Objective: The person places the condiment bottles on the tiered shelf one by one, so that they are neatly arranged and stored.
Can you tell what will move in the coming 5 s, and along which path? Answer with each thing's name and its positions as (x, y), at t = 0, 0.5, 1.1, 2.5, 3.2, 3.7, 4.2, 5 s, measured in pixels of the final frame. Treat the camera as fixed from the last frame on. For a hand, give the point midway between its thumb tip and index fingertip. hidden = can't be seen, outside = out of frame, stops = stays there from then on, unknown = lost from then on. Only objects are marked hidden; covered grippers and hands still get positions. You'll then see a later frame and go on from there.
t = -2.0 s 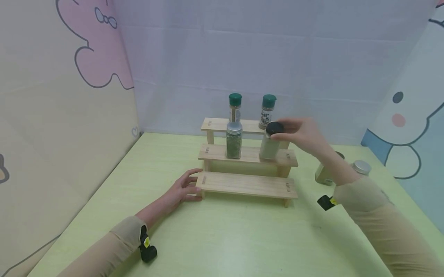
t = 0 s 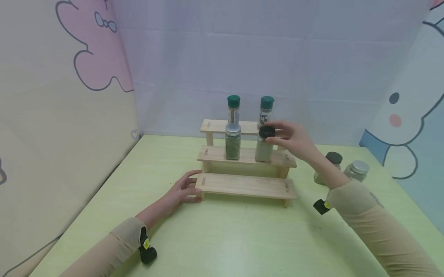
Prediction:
right hand: (265, 132) (277, 130) (310, 124) (335, 149) (330, 159) stops

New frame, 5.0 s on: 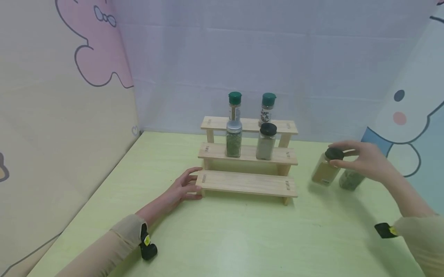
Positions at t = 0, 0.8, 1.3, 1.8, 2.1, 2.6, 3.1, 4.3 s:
black-lidded jar of brown powder: (327, 167) (309, 173) (283, 182) (254, 176) (240, 174) (231, 171) stops
right hand: (329, 157) (311, 161) (281, 169) (252, 165) (238, 163) (228, 160) stops

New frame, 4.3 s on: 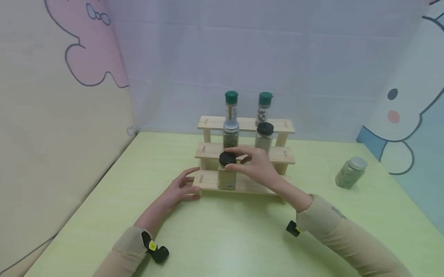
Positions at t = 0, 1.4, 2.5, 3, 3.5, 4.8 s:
silver-lidded jar of green herbs: (350, 172) (350, 172) (350, 172) (350, 172) (351, 174) (348, 163)
right hand: (225, 160) (307, 126) (358, 145) (357, 158) (354, 162) (349, 151)

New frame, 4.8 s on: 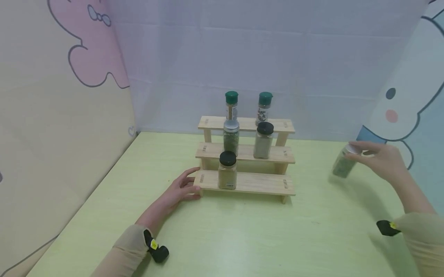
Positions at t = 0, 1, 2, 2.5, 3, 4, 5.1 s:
silver-lidded jar of green herbs: (345, 160) (302, 159) (269, 168) (263, 174) stops
right hand: (348, 150) (302, 148) (268, 161) (262, 165) stops

